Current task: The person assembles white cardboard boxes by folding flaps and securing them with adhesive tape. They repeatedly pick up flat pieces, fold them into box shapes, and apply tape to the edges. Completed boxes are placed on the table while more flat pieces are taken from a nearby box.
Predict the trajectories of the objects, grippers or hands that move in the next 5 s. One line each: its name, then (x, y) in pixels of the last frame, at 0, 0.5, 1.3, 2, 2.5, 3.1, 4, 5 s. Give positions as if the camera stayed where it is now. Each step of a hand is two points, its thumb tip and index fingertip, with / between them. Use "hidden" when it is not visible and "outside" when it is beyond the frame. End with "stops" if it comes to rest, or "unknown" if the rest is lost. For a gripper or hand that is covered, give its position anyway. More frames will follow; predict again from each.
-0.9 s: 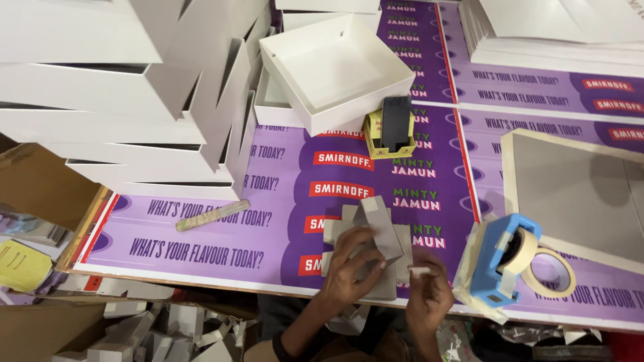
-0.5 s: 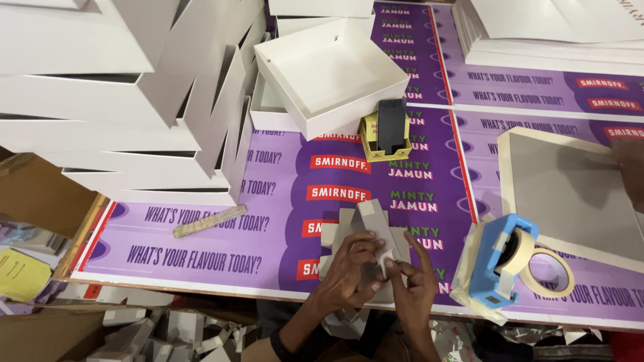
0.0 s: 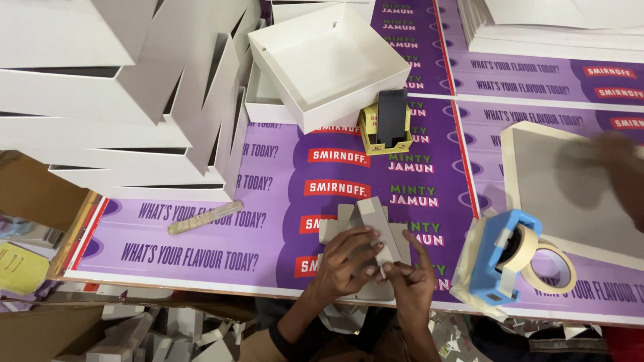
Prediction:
small grey cardboard box: (370, 237) (368, 237) (393, 228) hidden hidden hidden hidden hidden
grey cardboard box blank with flaps: hidden hidden (353, 257) (361, 251) (370, 266) (348, 252) (376, 234) (373, 235)
left hand: (377, 266)/(378, 244) (382, 266)/(376, 246) (318, 273)/(310, 249) (324, 273)/(321, 255) (346, 269)/(335, 245) (318, 259)/(319, 243) (382, 257)/(386, 244) (380, 265)/(386, 251)
right hand: (385, 264)/(405, 234) (377, 269)/(397, 236) (406, 258)/(443, 234) (385, 255)/(411, 235) (394, 270)/(402, 257) (398, 292)/(400, 278) (397, 262)/(388, 247) (391, 264)/(394, 258)

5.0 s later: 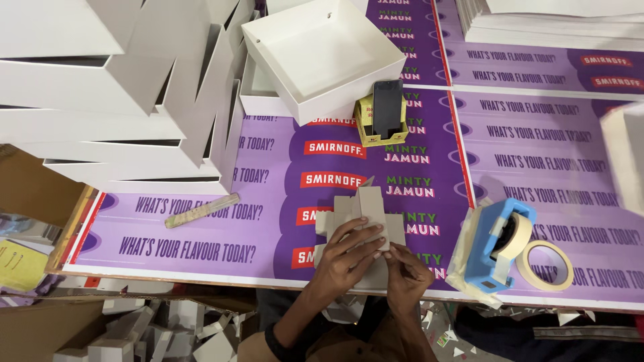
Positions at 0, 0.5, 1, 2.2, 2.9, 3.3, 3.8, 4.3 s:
short strip of masking tape: hidden hidden hidden hidden (388, 258) (386, 243) (384, 244) (378, 236)
short strip of masking tape: hidden hidden hidden hidden (442, 227) (426, 221) (425, 226) (405, 216)
left hand: (376, 256)/(382, 241) (376, 258)/(382, 243) (372, 252)/(379, 242) (370, 248)/(376, 238) (369, 257)/(374, 238) (370, 260)/(382, 238) (369, 247)/(380, 231) (373, 246)/(374, 220)
right hand: (387, 255)/(390, 249) (409, 270)/(428, 254) (503, 269)/(494, 273) (510, 302)/(554, 295) (387, 255)/(443, 223) (385, 246)/(424, 220) (385, 250)/(427, 229) (377, 243)/(408, 215)

